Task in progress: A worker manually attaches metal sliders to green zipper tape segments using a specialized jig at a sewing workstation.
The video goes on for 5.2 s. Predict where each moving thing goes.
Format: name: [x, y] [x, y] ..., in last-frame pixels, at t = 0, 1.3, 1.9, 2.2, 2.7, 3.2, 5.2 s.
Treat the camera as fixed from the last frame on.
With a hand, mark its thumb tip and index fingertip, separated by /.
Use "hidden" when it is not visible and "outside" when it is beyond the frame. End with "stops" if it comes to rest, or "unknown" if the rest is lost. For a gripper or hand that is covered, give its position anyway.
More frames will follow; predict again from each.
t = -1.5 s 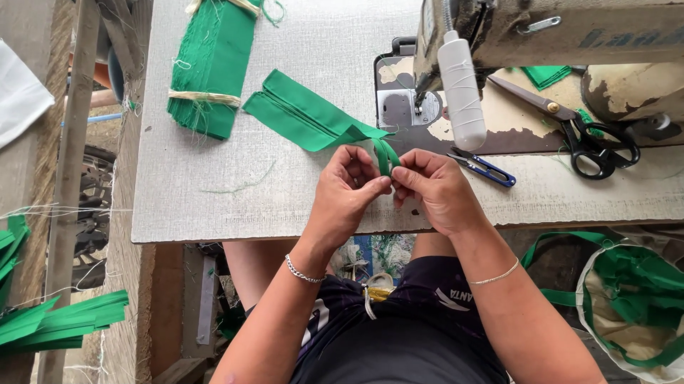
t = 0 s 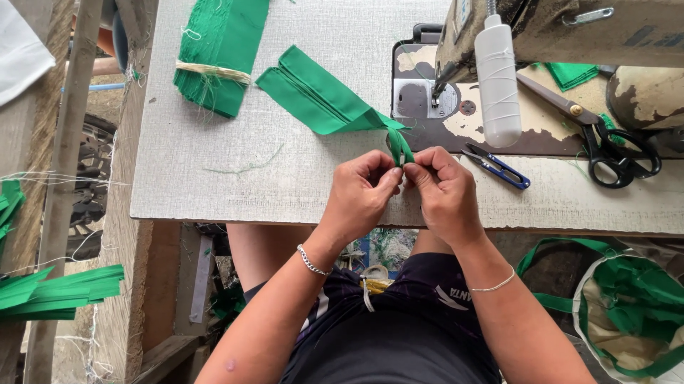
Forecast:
green zipper strip with fabric panels: [329, 101] [324, 99] [325, 99] [326, 99] [327, 102] [323, 100] [321, 116]
right hand: [408, 162]/[406, 174] [407, 150]/[403, 153] [401, 164]/[399, 166] [401, 166]/[399, 168] [403, 165]/[403, 169] [403, 171]/[407, 169] unknown

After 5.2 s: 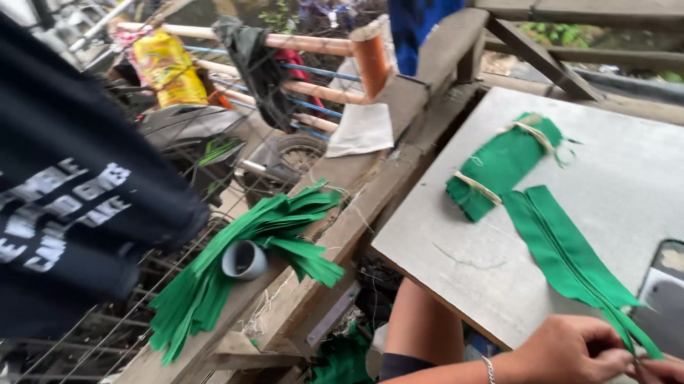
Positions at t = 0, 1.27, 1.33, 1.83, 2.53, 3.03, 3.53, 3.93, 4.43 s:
green zipper strip with fabric panels: [569, 260] hidden hidden hidden [496, 207] [572, 229] [575, 230] [578, 232] [571, 233]

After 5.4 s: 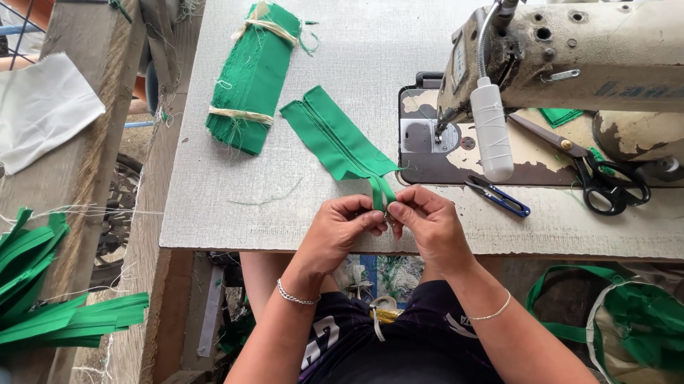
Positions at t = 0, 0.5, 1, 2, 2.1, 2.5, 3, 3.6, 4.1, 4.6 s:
green zipper strip with fabric panels: [344, 143] [342, 139] [340, 136] [399, 126] [393, 125] [370, 123] [344, 121] [315, 141] [316, 139] [321, 141]
small metal zipper slider: [386, 214] [381, 207] [382, 209] hidden hidden hidden hidden [366, 211] [359, 211] [361, 215]
left hand: [385, 213]/[383, 216] [379, 207]/[381, 210] [378, 206]/[380, 211] [448, 206]/[457, 210] unknown
right hand: [393, 204]/[389, 207] [392, 204]/[387, 214] [389, 204]/[390, 214] [454, 189]/[455, 184] unknown

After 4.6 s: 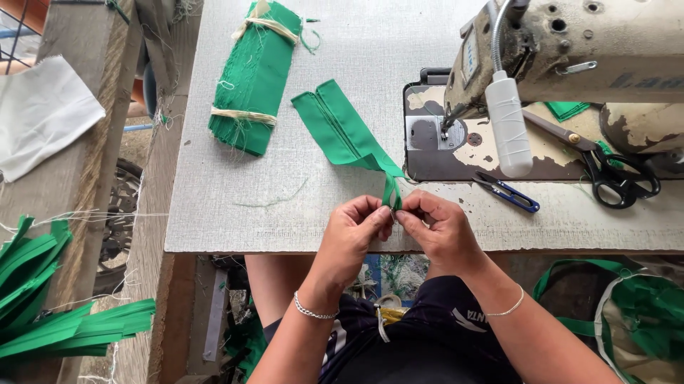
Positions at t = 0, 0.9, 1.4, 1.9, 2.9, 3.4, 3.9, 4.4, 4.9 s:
green zipper strip with fabric panels: [349, 137] [385, 176] [378, 179] [372, 129] [390, 120] stops
small metal zipper slider: [393, 213] [421, 270] [414, 273] hidden hidden hidden hidden hidden hidden
left hand: [389, 209]/[393, 217] [418, 270]/[414, 286] [410, 278]/[413, 283] [438, 181]/[438, 191] [493, 140]/[484, 142] [493, 141]/[490, 143] [482, 138]/[479, 142] [489, 145]/[485, 146] [483, 146]/[478, 147]
right hand: [400, 213]/[397, 219] [420, 273]/[429, 282] [416, 278]/[418, 290] [443, 181]/[440, 193] [485, 137]/[480, 143] [488, 147]/[478, 151] [481, 133]/[475, 137] [476, 132]/[472, 136] [476, 140]/[466, 145]

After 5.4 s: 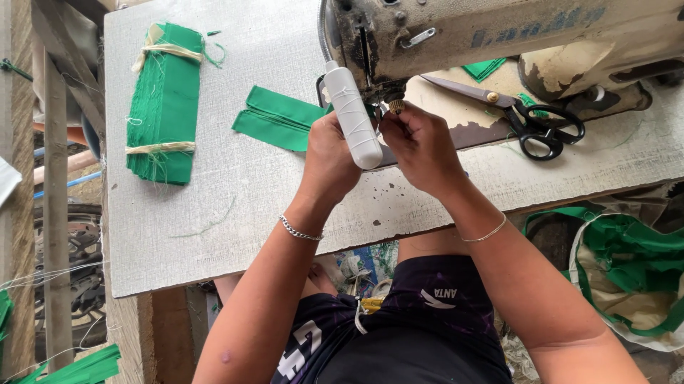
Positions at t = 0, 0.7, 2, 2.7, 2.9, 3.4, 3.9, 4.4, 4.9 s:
green zipper strip with fabric panels: [295, 124] [294, 124] [294, 125] [292, 126] [295, 126] [292, 123] [283, 128] stops
small metal zipper slider: hidden hidden hidden hidden hidden hidden [354, 170] [340, 186] [342, 199]
left hand: [376, 128]/[372, 135] [386, 132]/[380, 135] [393, 134]/[392, 137] [386, 132]/[384, 140] [387, 140]/[381, 148] [382, 138]/[381, 142] [338, 170]/[349, 176] [329, 188]/[339, 197] [334, 193]/[341, 196]
right hand: [387, 122]/[384, 130] [385, 129]/[380, 131] [387, 126]/[389, 123] [385, 126]/[386, 125] [386, 132]/[387, 128] [389, 130]/[383, 129] [361, 175]/[357, 171] [345, 182]/[346, 192] [344, 202]/[339, 195]

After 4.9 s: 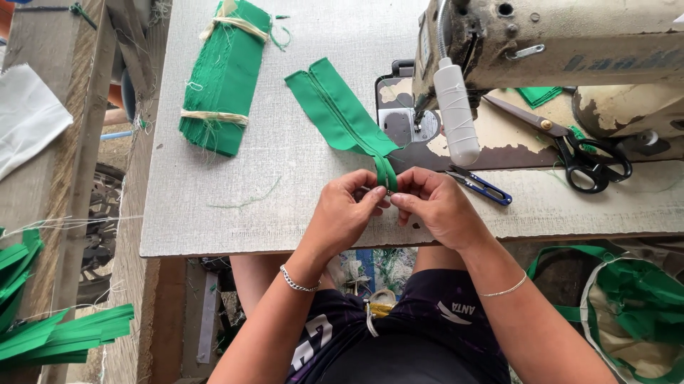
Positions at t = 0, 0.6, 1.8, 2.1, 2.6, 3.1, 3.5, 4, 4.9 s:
green zipper strip with fabric panels: [342, 117] [351, 116] [364, 111] [366, 116] [360, 107] [352, 101] [366, 102] [366, 106] [374, 106]
small metal zipper slider: [389, 195] [403, 193] [423, 181] [421, 185] hidden hidden hidden hidden hidden
left hand: [384, 188]/[389, 192] [398, 189]/[401, 196] [410, 175]/[416, 184] [411, 185]/[415, 192] [430, 147]/[435, 156] [439, 127]/[438, 133] [460, 137]/[463, 144] [436, 132]/[427, 143] [459, 138]/[452, 141]
right hand: [391, 199]/[386, 191] [408, 199]/[398, 188] [430, 184]/[430, 178] [428, 185]/[422, 181] [447, 146]/[438, 147] [443, 122]/[438, 125] [467, 122]/[442, 135] [448, 127]/[445, 150] [452, 142]/[441, 157]

